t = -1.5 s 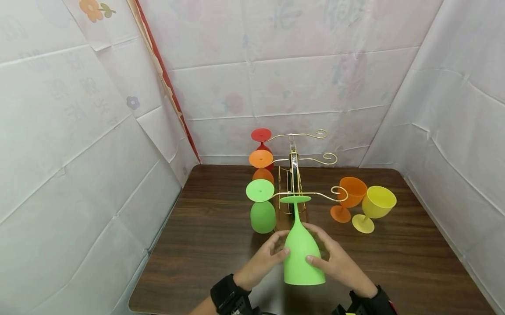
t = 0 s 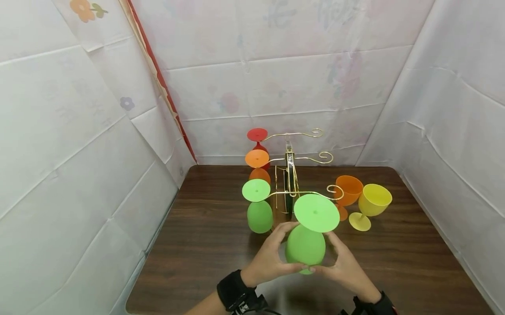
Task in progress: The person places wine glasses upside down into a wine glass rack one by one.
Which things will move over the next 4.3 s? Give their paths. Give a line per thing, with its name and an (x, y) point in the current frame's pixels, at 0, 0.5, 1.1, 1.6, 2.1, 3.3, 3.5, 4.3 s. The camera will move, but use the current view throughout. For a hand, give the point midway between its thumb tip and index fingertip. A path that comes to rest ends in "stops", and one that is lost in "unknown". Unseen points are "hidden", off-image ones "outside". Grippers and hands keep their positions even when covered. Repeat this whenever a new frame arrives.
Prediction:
green plastic wine glass: (308, 238) (316, 239) (360, 221) (360, 215) (352, 211) (321, 208) (318, 209) (321, 214)
left hand: (299, 245) (306, 244) (304, 209) (300, 205) stops
right hand: (306, 245) (315, 245) (357, 229) (357, 223) (349, 219) (318, 214) (314, 216) (318, 222)

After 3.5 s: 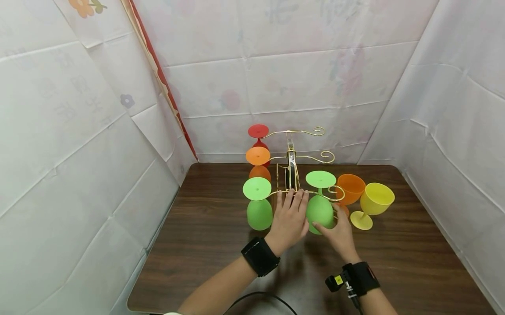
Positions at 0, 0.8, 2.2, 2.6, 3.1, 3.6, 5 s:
green plastic wine glass: (320, 208) (323, 213) (332, 213) (325, 214) (325, 210) stops
right hand: (315, 215) (320, 221) (330, 219) (321, 219) (320, 216) (324, 214) (342, 210)

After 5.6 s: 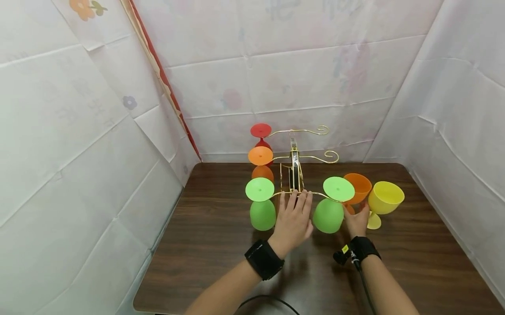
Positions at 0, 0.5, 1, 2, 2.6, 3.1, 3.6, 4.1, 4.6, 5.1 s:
orange plastic wine glass: (357, 192) (357, 192) (357, 192) (359, 196) (365, 215) (363, 229) (343, 231) (320, 230) (295, 236) (297, 243)
left hand: (305, 206) (305, 207) (305, 207) (305, 206) (305, 206) (305, 205) (305, 205) (299, 221) (292, 232) (294, 243)
right hand: (348, 202) (349, 194) (349, 192) (354, 194) (364, 215) (360, 229) (343, 230) (321, 228) (298, 233) (321, 227)

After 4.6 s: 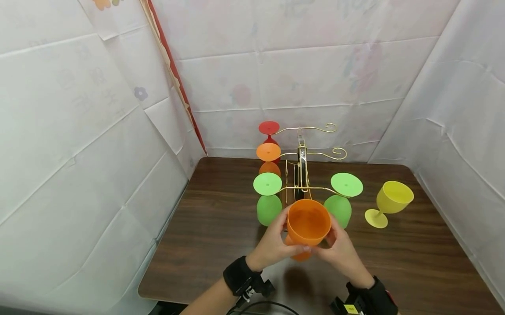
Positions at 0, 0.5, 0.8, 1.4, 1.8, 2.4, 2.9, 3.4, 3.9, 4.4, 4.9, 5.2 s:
orange plastic wine glass: (307, 227) (310, 235) (311, 242) (310, 245) (312, 242) (316, 220) (315, 222) (318, 224) (332, 226) (375, 210) (392, 184) (389, 169)
left hand: (300, 226) (302, 236) (310, 250) (315, 258) (312, 272) (293, 226) (304, 233) (304, 233) (315, 231) (315, 200) (308, 196) (308, 196)
right hand: (305, 228) (328, 222) (321, 226) (311, 240) (313, 236) (317, 223) (317, 229) (319, 229) (328, 235) (368, 219) (386, 194) (382, 177)

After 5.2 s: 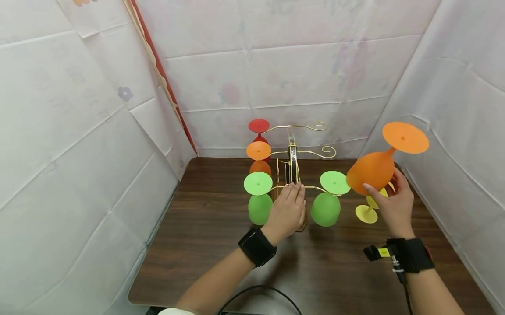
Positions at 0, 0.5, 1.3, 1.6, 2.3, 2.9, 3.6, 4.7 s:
orange plastic wine glass: (377, 167) (366, 159) (336, 162) (330, 164) (324, 167) (331, 167) (332, 167) (324, 169)
right hand: (371, 175) (362, 166) (338, 171) (333, 172) (328, 178) (333, 181) (334, 183) (322, 177)

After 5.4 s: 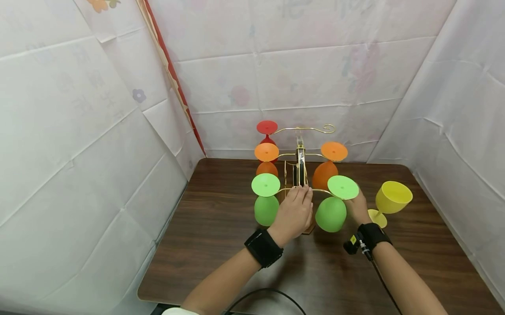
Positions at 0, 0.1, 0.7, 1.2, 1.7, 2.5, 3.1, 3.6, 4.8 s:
yellow plastic wine glass: (391, 201) (391, 201) (391, 201) (391, 201) (391, 202) (391, 196) (383, 201) (373, 219) (360, 245)
right hand: (338, 186) (342, 188) (389, 186) (404, 198) (391, 200) (389, 194) (383, 201) (374, 219) (361, 246)

